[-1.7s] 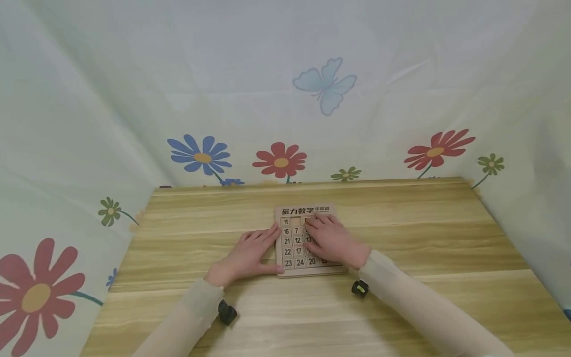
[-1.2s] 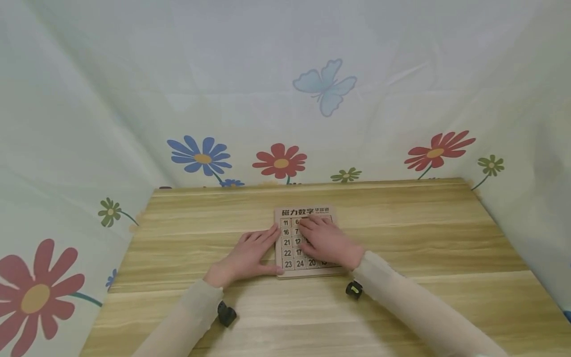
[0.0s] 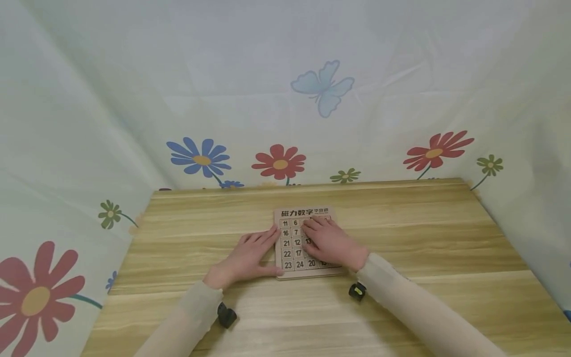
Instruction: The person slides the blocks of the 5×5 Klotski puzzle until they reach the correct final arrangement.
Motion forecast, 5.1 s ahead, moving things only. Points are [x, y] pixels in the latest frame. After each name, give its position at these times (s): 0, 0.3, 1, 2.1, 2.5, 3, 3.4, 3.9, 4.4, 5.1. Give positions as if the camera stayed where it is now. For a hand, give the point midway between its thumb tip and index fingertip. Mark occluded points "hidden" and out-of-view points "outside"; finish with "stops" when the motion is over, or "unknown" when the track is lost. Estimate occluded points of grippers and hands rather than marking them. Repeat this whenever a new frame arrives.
wooden tile number 10: hidden [334, 261] [334, 261] [334, 261] [334, 261] [334, 261] [334, 261] [334, 261] [335, 261] [332, 250]
right hand: [296, 234] [311, 229] [308, 230] [323, 234] [328, 248] [327, 241] [332, 259] [329, 249] [336, 271] [323, 272]

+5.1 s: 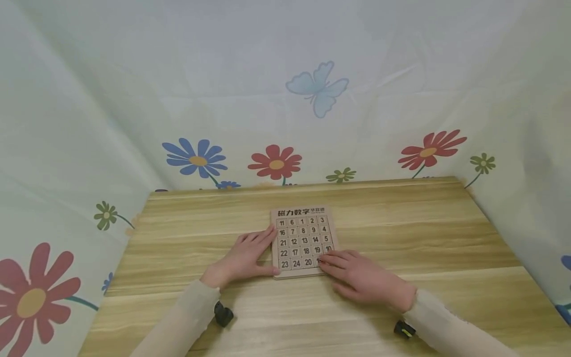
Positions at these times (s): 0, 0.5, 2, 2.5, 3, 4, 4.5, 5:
right hand: [319, 271] [328, 269] [300, 270] [303, 271] [292, 272] [289, 270] [284, 264] [284, 263]

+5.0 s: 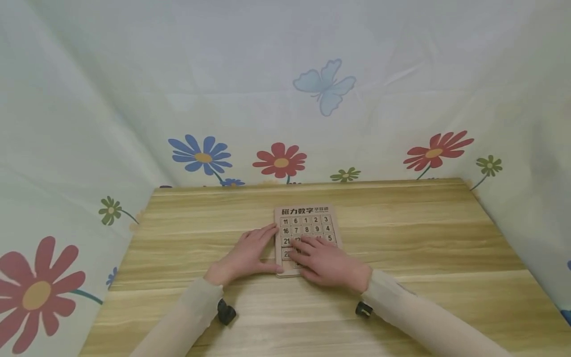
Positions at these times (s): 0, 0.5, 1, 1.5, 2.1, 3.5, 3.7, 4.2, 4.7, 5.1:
right hand: [287, 261] [287, 257] [284, 256] [284, 250] [283, 243] [286, 242] [292, 232] [285, 231] [305, 228] [297, 230]

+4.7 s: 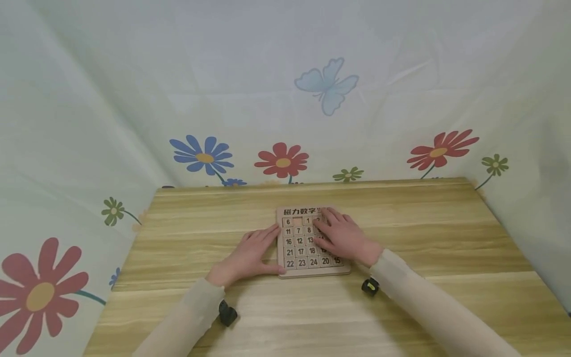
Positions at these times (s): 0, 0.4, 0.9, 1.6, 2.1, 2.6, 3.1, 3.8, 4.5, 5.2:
right hand: [307, 229] [299, 230] [310, 229] [309, 228] [317, 228] [323, 235] [324, 231] [331, 244] [332, 256] [331, 259]

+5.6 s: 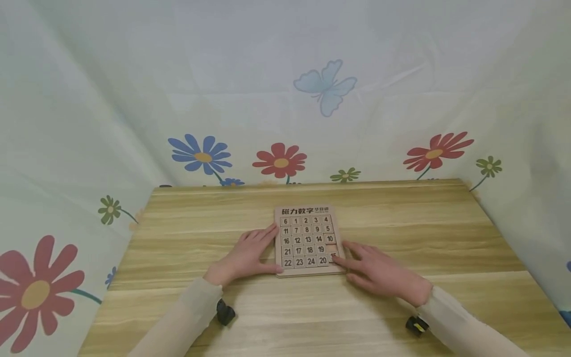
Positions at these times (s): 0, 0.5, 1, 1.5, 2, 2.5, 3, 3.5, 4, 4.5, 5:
wooden tile number 20: [323, 261] [323, 260] [334, 260] [334, 260] [334, 259] hidden hidden hidden hidden hidden hidden
wooden tile number 24: [311, 262] [311, 262] [311, 262] [312, 261] [323, 261] stops
wooden tile number 23: [299, 262] [299, 262] [299, 262] [299, 262] [299, 262] [300, 262] [311, 261] stops
wooden tile number 22: [287, 263] [287, 263] [287, 263] [287, 263] [287, 263] [287, 263] [287, 263] [290, 263] [300, 262] stops
right hand: [332, 265] [324, 264] [334, 268] [312, 270] [321, 269] [302, 272] [309, 271] [292, 272] [296, 269] [287, 268] [286, 259]

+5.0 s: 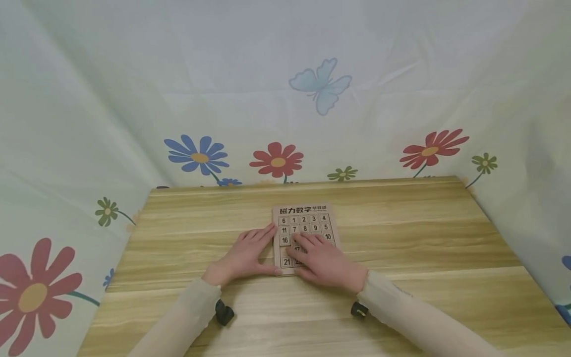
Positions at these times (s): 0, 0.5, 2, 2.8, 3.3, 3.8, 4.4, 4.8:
right hand: [284, 258] [284, 256] [278, 239] [278, 244] [298, 228] [290, 228] [301, 227] [308, 226]

